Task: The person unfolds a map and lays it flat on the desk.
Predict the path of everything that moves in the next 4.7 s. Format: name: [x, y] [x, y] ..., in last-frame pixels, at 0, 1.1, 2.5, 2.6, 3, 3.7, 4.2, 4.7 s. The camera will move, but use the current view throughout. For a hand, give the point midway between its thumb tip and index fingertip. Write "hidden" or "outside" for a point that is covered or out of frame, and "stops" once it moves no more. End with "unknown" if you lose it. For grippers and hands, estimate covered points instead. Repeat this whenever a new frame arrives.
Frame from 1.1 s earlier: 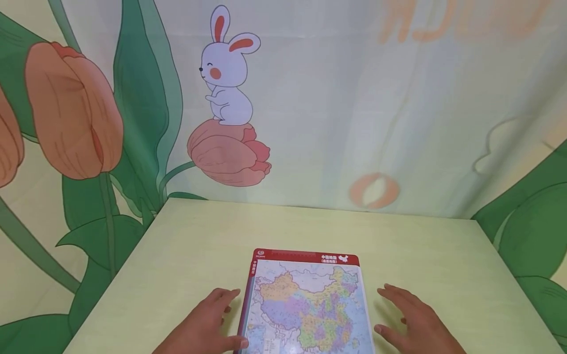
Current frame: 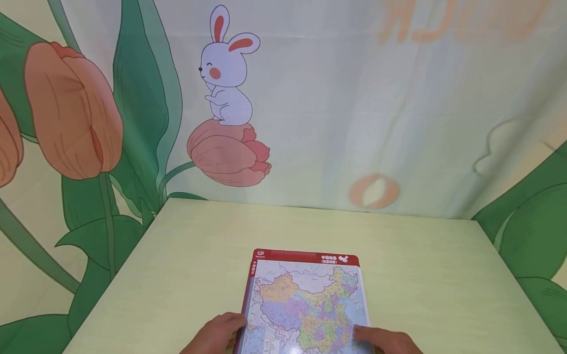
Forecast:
folding map of China with red border: [307, 308] [305, 311] [297, 290] stops
right hand: [344, 330] [344, 344] [352, 288] [352, 284] [351, 280] [324, 305] [286, 338] [271, 352]

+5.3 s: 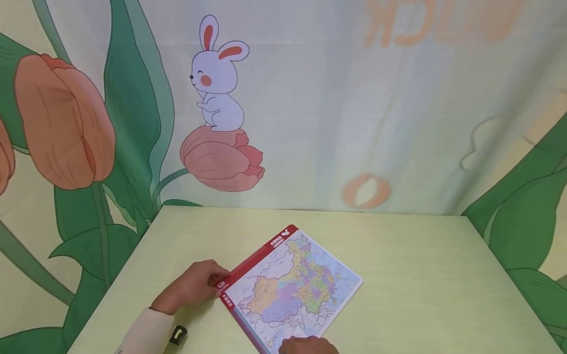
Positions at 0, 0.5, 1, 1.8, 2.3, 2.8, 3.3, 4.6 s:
left hand: [232, 275] [234, 276] [233, 288] [242, 306] [243, 308] [245, 304] stops

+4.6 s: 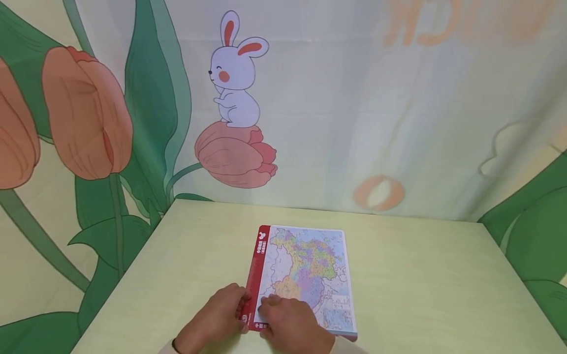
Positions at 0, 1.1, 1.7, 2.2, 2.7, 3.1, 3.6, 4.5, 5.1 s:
folding map of China with red border: [300, 278] [301, 280] [302, 279] [303, 279] [305, 277] [307, 276] [307, 273] [314, 271] [345, 273]
left hand: [253, 302] [252, 306] [252, 307] [254, 302] [253, 300] [250, 300] [245, 299] [231, 301] [230, 300]
right hand: [260, 314] [259, 321] [276, 312] [287, 302] [306, 288] [316, 281] [331, 272] [377, 267] [430, 288]

